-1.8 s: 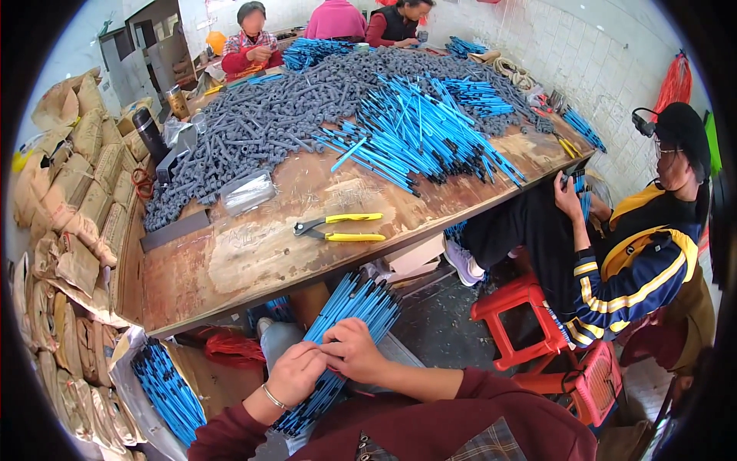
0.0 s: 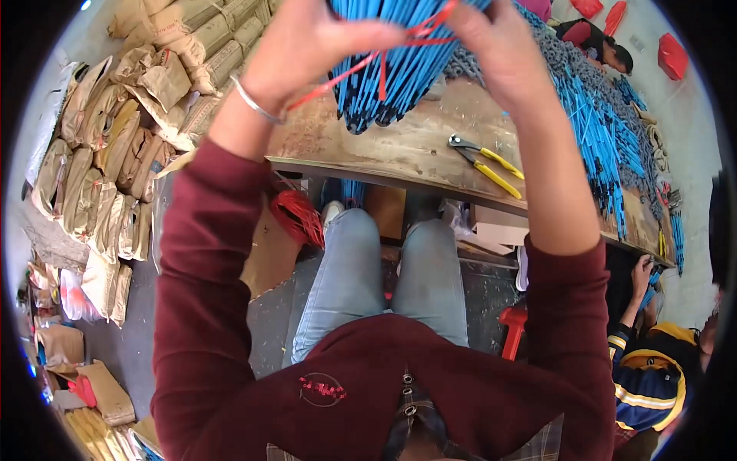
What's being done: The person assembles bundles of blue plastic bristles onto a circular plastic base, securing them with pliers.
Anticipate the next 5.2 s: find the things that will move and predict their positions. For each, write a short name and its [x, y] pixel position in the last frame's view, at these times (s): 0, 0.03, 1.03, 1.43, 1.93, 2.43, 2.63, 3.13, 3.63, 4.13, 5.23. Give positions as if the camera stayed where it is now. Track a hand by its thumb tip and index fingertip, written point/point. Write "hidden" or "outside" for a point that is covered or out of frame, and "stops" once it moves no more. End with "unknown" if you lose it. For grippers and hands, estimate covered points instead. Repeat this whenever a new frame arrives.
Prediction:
large bundle of blue ribs tied with red string: [394, 46] [387, 52] [421, 294] [382, 232] [377, 202] [377, 202] [377, 202] [377, 202] [377, 202] hidden hidden
left hand: [396, 59]/outside [379, 71]/outside [465, 264]/[454, 267] [378, 184]/[385, 193] [325, 185]/[334, 189] [344, 247]/[350, 253] [346, 256]/[352, 261] [349, 264]/[356, 264] [361, 264]/[366, 264] [416, 201]/[419, 192] [411, 149]/[413, 141]
right hand: [430, 32]/[439, 5] [412, 45]/[422, 20] [460, 295]/[437, 279] [407, 200]/[398, 203] [378, 258]/[378, 254] [395, 281]/[394, 271] [391, 277]/[390, 268] [376, 299]/[373, 291] [384, 295]/[381, 289] [495, 181]/[495, 174] [607, 153]/[604, 152]

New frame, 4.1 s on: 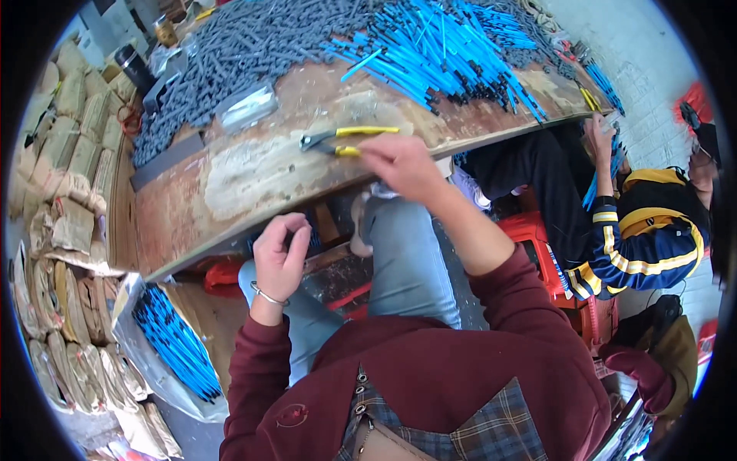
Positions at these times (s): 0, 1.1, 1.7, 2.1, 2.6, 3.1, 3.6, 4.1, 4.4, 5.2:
small bunch of blue ribs with black tips: hidden hidden hidden hidden hidden hidden hidden [361, 60] [338, 44] [278, 166]
left hand: [300, 232]/[299, 220] [272, 180]/[270, 171] [278, 175]/[276, 172] [279, 175]/[278, 175] [308, 158]/[307, 152] [299, 172]/[297, 165] [298, 166]/[296, 161] [286, 158]/[283, 152] [235, 130]/[239, 124] [248, 152]/[249, 142]
right hand: [364, 163]/[361, 155] [485, 50]/[482, 50] [507, 38]/[504, 41] [493, 59]/[500, 63] [494, 33]/[506, 33] [535, 51]/[545, 57] [363, 68]/[371, 67] [367, 65]/[375, 67] [371, 57]/[377, 57] [345, 92]/[359, 92]

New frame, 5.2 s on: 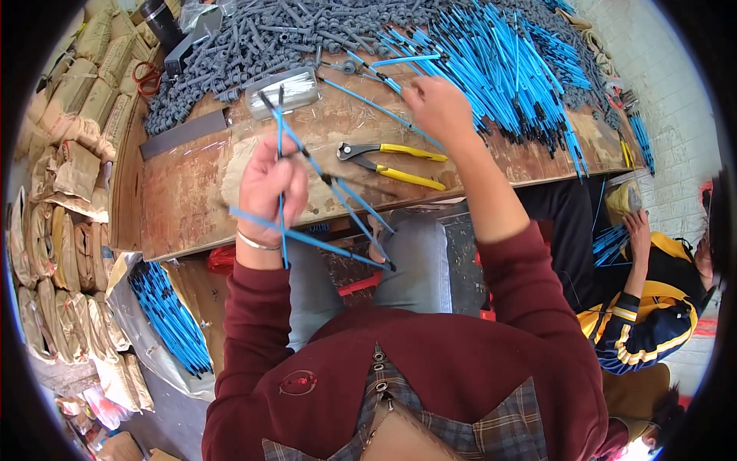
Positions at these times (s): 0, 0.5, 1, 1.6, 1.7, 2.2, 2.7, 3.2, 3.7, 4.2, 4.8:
small bunch of blue ribs with black tips: [317, 184] [326, 183] [320, 174] [298, 261] [316, 221] [326, 196] [326, 194] [331, 183] [328, 183] [321, 190] [334, 188]
left hand: [284, 162]/[286, 149] [289, 144]/[297, 137] [284, 146]/[284, 135] [255, 239]/[260, 224] [278, 182]/[287, 171] [287, 161]/[300, 153] [286, 158]/[301, 148] [296, 153]/[304, 137] [296, 159]/[298, 143] [279, 170]/[284, 156] [292, 148]/[305, 136]
right hand: [400, 99]/[413, 101] [422, 121]/[426, 113] [396, 103]/[400, 97] [412, 36]/[418, 34] [436, 49]/[438, 49] [432, 76]/[437, 73] [421, 56]/[432, 51] [374, 158]/[382, 158] [430, 60]/[438, 56] [452, 46]/[454, 41] [525, 19]/[534, 22]

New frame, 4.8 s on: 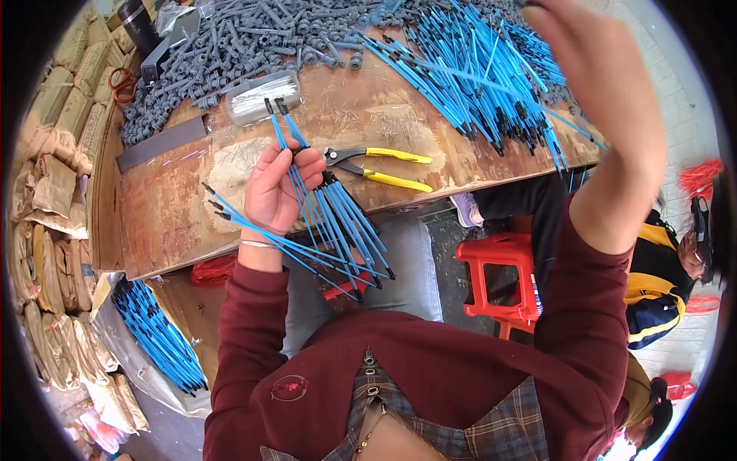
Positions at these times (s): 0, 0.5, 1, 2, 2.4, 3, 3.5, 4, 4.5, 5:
small bunch of blue ribs with black tips: [322, 196] [315, 181] [313, 209] [335, 191] [323, 191] [324, 194] [284, 233] [263, 226] [303, 263] [326, 299]
left hand: [278, 155]/[291, 142] [285, 157]/[284, 137] [274, 165]/[283, 152] [291, 163]/[298, 150] [266, 147]/[284, 139] [287, 169]/[292, 152] [264, 218]/[271, 197] [228, 184]/[232, 168] [300, 251]/[300, 230] [325, 266]/[327, 259]
right hand: [522, 29]/[529, 31] [381, 77]/[386, 75] [405, 32]/[413, 31] [498, 40]/[509, 43] [409, 124]/[402, 117] [465, 36]/[475, 35] [464, 43]/[467, 41] [337, 15]/[323, 28] [332, 249]/[325, 244] [300, 273]/[277, 254]

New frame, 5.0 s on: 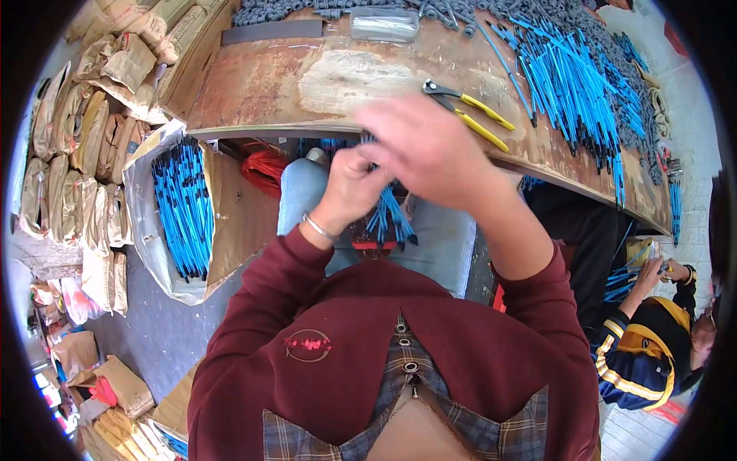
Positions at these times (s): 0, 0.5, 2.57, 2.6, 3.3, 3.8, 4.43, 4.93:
small bunch of blue ribs with black tips: [382, 202] [368, 135] [369, 128] [369, 128] [372, 129] [373, 129] stops
left hand: [396, 168]/[400, 163] [378, 131]/[383, 124] unknown
right hand: [388, 134]/[378, 103] [387, 22]/[393, 20] [430, 98]/[411, 77] [430, 98]/[410, 77] [435, 88]/[409, 72] [431, 91]/[406, 74] [415, 89]/[400, 78] [412, 92]/[400, 80]

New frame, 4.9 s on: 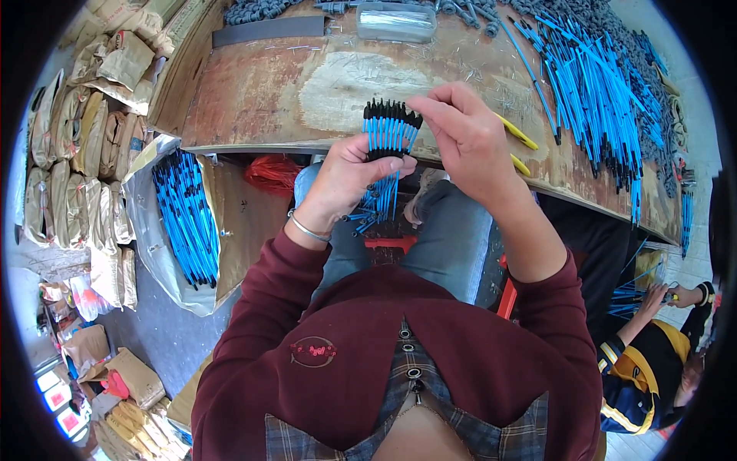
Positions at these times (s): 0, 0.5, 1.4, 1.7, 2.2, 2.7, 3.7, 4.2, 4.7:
small bunch of blue ribs with black tips: [387, 156] [386, 157] [382, 160] [375, 162] [373, 177] [372, 189] [383, 175] stops
left hand: [396, 162]/[405, 141] [396, 164]/[407, 146] [398, 168]/[406, 153] [389, 170]/[395, 156] [366, 176]/[372, 163] [365, 180]/[377, 165] [397, 182]/[406, 166] stops
right hand: [431, 115]/[417, 102] [430, 114]/[409, 101] [416, 114]/[411, 48] [429, 103]/[421, 13] [380, 18]/[379, 18] [373, 21]/[374, 18] [474, 168]/[464, 146] [469, 164]/[456, 142] [465, 164]/[452, 136]

